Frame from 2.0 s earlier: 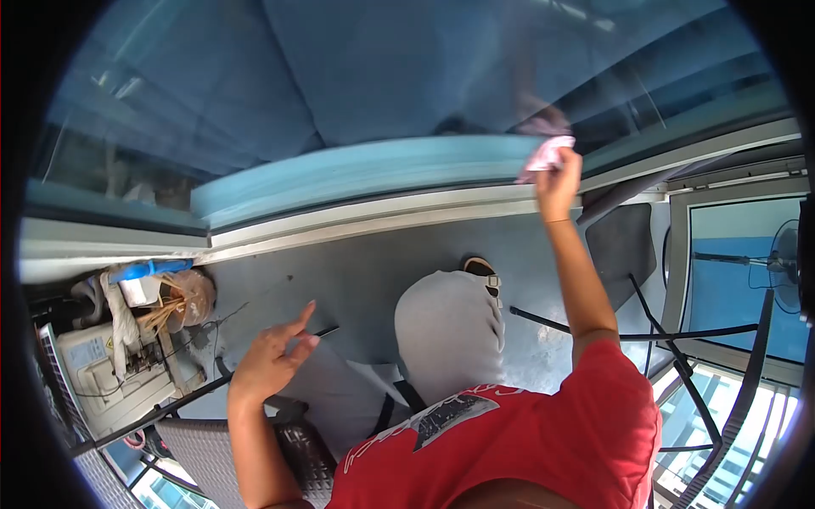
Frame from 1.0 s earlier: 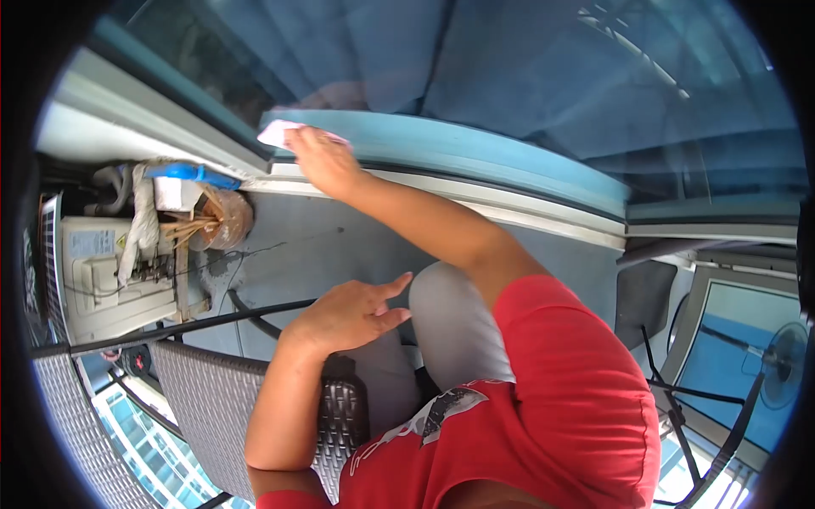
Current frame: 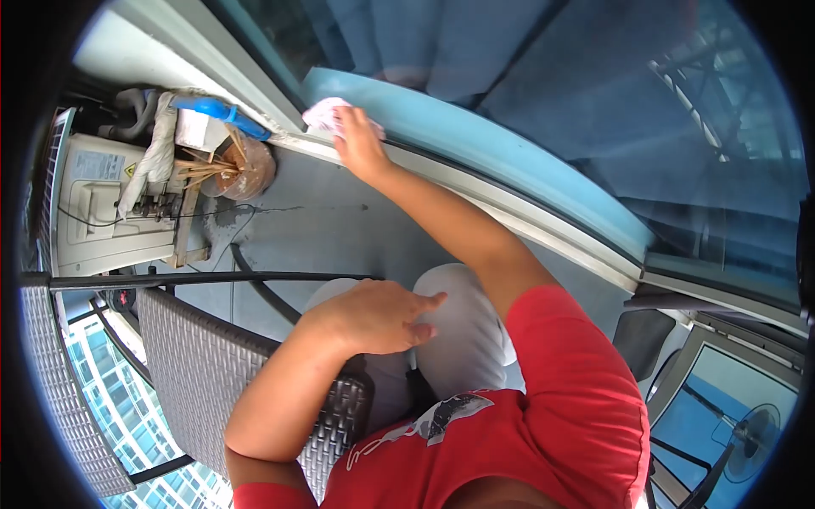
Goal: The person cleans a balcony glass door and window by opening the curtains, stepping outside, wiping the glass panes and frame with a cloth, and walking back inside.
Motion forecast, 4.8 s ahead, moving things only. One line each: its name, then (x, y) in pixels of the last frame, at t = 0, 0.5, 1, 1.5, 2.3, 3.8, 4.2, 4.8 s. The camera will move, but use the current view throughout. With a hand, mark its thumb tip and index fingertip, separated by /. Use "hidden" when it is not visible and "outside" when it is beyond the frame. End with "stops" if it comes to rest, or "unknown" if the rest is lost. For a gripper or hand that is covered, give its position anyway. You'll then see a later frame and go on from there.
pink cleaning cloth: (330, 117) (526, 182) (649, 258) (317, 119) (613, 251) hidden (266, 85) (334, 127)
left hand: (430, 332)/(437, 299) (424, 332)/(435, 302) (426, 323)/(440, 287) (425, 325)/(438, 294) (416, 308)/(419, 272) (173, 148)/(230, 93) unknown
right hand: (338, 138)/(341, 110) (529, 206)/(547, 189) (648, 253)/(655, 259) (318, 146)/(318, 118) (611, 262)/(611, 250) unknown

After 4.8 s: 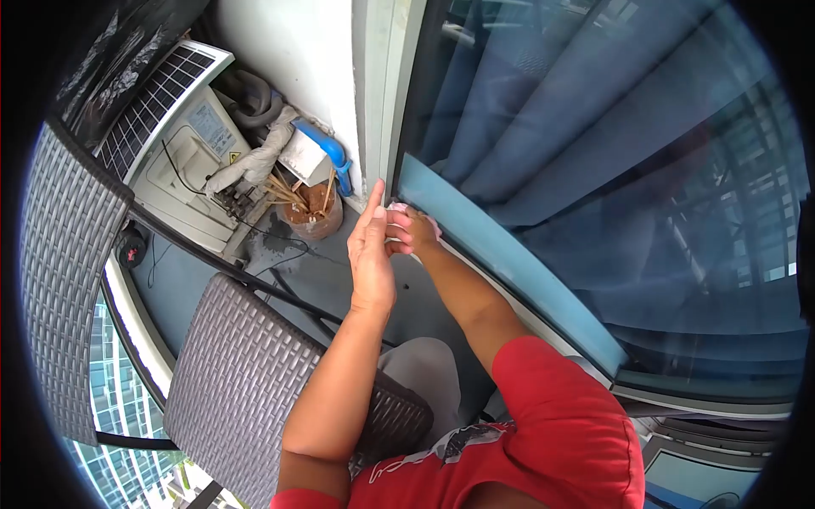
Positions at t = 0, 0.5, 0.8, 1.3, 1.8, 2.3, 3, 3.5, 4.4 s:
pink cleaning cloth: (415, 216) (521, 270) (598, 300) hidden hidden hidden hidden hidden hidden
purple-gray curtain: (713, 419) (713, 419) (713, 419) (713, 419) (713, 419) (713, 419) (713, 419) (713, 419) (791, 323)
left hand: (376, 207)/(380, 186) (448, 253)/(438, 228) (557, 267)/(558, 260) unknown
right hand: (400, 216)/(400, 205) (516, 254)/(503, 241) (647, 270)/(636, 272) unknown

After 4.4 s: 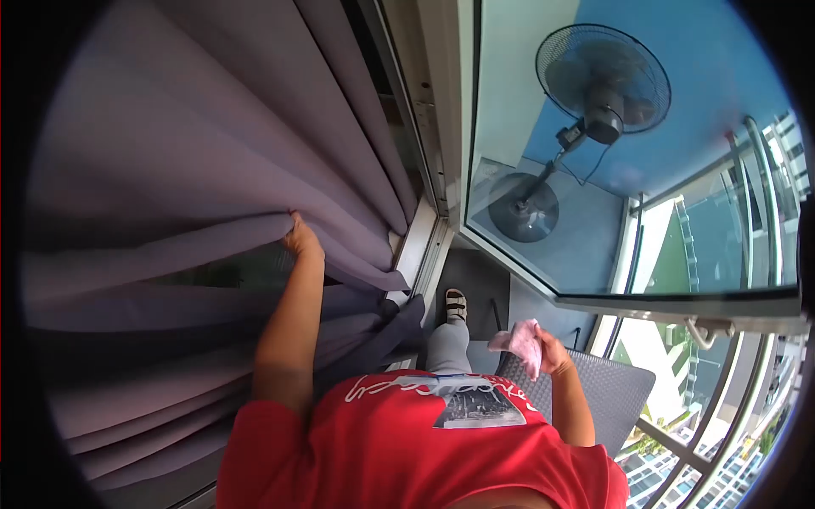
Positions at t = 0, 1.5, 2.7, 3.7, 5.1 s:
pink cleaning cloth: (521, 345) (299, 190) (159, 393) (127, 353) (100, 239)
purple-gray curtain: (223, 216) (169, 452) (160, 499) (93, 383) hidden
left hand: (301, 203)/(296, 209) (290, 417)/(300, 426) (237, 469)/(242, 470) (154, 411)/(157, 411) (102, 240)/(102, 238)
right hand: (537, 324)/(515, 328) (293, 171)/(300, 179) (150, 384)/(153, 386) (123, 348)/(125, 345) (96, 238)/(97, 237)

